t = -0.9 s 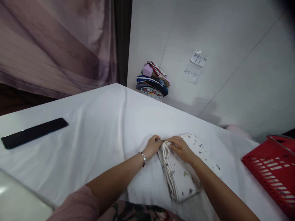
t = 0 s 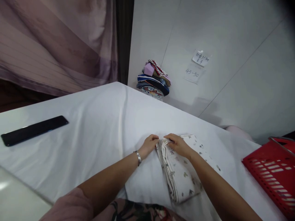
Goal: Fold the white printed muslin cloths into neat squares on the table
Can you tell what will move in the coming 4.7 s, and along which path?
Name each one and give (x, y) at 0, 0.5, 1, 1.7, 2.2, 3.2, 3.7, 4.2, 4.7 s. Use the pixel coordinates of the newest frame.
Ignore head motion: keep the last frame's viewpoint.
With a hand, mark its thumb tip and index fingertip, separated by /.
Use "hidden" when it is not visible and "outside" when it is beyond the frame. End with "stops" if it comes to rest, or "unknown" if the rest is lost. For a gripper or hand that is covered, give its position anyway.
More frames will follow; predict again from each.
white printed muslin cloth: (185, 168) (187, 169) (185, 168) (183, 164) (182, 164) (188, 142) (204, 108) (173, 140) (174, 140)
left hand: (160, 140)/(160, 138) (165, 140)/(163, 134) (168, 140)/(165, 131) (163, 136)/(159, 134) (162, 136)/(159, 134) (167, 118)/(163, 99) (170, 101)/(175, 81) (147, 149)/(158, 144) (168, 152)/(169, 149)
right hand: (170, 144)/(163, 139) (175, 145)/(169, 140) (171, 140)/(167, 139) (190, 135)/(189, 132) (190, 135)/(191, 135) (231, 141)/(232, 129) (234, 128)/(239, 119) (196, 163)/(191, 155) (192, 160)/(188, 153)

